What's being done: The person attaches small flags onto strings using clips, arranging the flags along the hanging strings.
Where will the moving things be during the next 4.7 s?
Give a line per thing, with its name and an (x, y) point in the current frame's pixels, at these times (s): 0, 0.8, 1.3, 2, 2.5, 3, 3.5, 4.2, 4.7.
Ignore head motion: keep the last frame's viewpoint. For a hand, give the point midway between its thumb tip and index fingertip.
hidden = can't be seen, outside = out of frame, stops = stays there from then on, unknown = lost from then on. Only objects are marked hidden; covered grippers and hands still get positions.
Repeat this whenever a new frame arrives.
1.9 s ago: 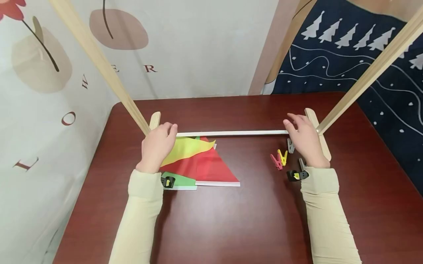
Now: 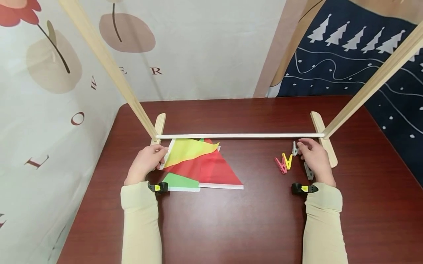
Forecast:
yellow triangular flag: (185, 150) (184, 150) (185, 150) (188, 155) (188, 156) (187, 156) (188, 160) (180, 140) (182, 143)
gray clothespin: (295, 148) (294, 149) (293, 150) (291, 151) (290, 152) (291, 152) (292, 151) (299, 146) (307, 146)
right hand: (294, 141) (292, 144) (291, 146) (287, 149) (286, 150) (286, 149) (288, 148) (295, 142) (303, 141)

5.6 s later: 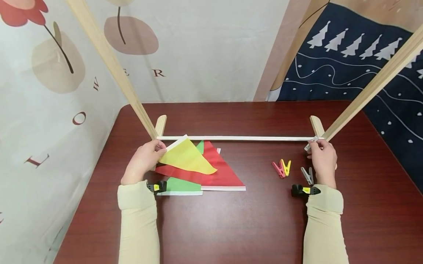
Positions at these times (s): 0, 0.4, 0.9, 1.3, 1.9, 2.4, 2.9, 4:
yellow triangular flag: (186, 157) (184, 160) (185, 159) (184, 161) (182, 159) (179, 157) (181, 155) (176, 152)
gray clothespin: (311, 144) (309, 143) (301, 140) (296, 141) stops
left hand: (159, 150) (157, 150) (158, 149) (157, 149) (157, 145) (154, 140) (152, 141) (151, 138)
right hand: (306, 141) (303, 140) (294, 138) (291, 139) (290, 137) (289, 138) (288, 138) (293, 138)

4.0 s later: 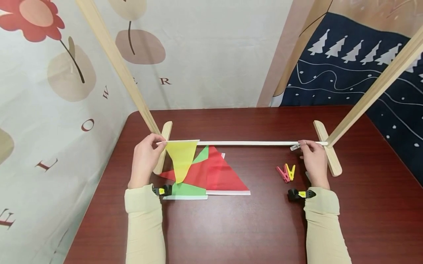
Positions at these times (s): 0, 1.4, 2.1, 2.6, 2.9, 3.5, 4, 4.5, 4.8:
yellow triangular flag: (182, 156) (175, 138) (173, 141) (180, 139) (180, 135) (175, 130) (170, 130) (169, 117) (169, 109)
gray clothespin: (297, 146) (276, 148) (266, 142) (265, 138) (261, 135) (256, 120) (248, 111) (240, 90) (235, 79)
left hand: (158, 142) (145, 133) (145, 133) (152, 131) (147, 132) (138, 123) (130, 112) (126, 95) (120, 83)
right hand: (297, 141) (274, 144) (264, 143) (260, 141) (258, 139) (253, 121) (247, 112) (238, 97) (234, 84)

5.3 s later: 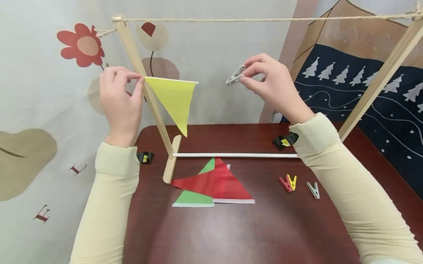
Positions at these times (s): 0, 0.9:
yellow triangular flag: (175, 99) (169, 73)
gray clothespin: (236, 76) (213, 41)
left hand: (133, 74) (119, 41)
right hand: (236, 79) (214, 40)

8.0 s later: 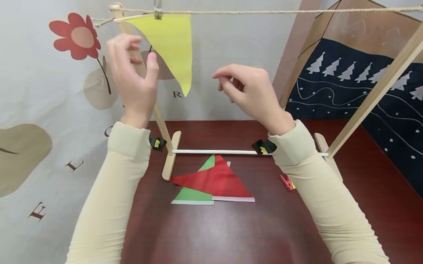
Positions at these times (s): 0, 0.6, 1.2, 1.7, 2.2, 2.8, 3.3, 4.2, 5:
red triangular flag: (227, 183) (227, 183) (227, 183) (227, 183) (227, 183) (227, 183) (227, 183) (233, 181) (237, 173)
left hand: (141, 47) (190, 105) (211, 130) (204, 140) (190, 147) (194, 155) (210, 168) (226, 181) (232, 182)
right hand: (212, 78) (245, 102) (271, 117) (287, 128) (293, 136) (291, 143) (290, 155) (293, 164) (292, 166)

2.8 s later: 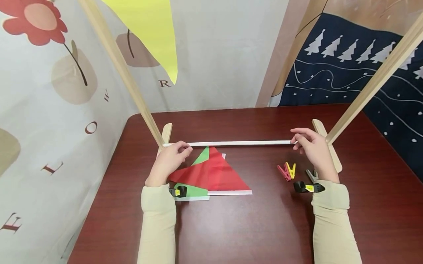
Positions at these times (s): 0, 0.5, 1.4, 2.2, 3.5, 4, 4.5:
red triangular flag: (223, 175) (223, 175) (228, 176) (232, 167) (231, 164) (231, 162) (230, 159)
left hand: (185, 150) (203, 163) (221, 176) (227, 176) (221, 174) (222, 174) (220, 167)
right hand: (288, 133) (288, 146) (291, 155) (289, 157) (287, 158) (284, 159) (283, 160)

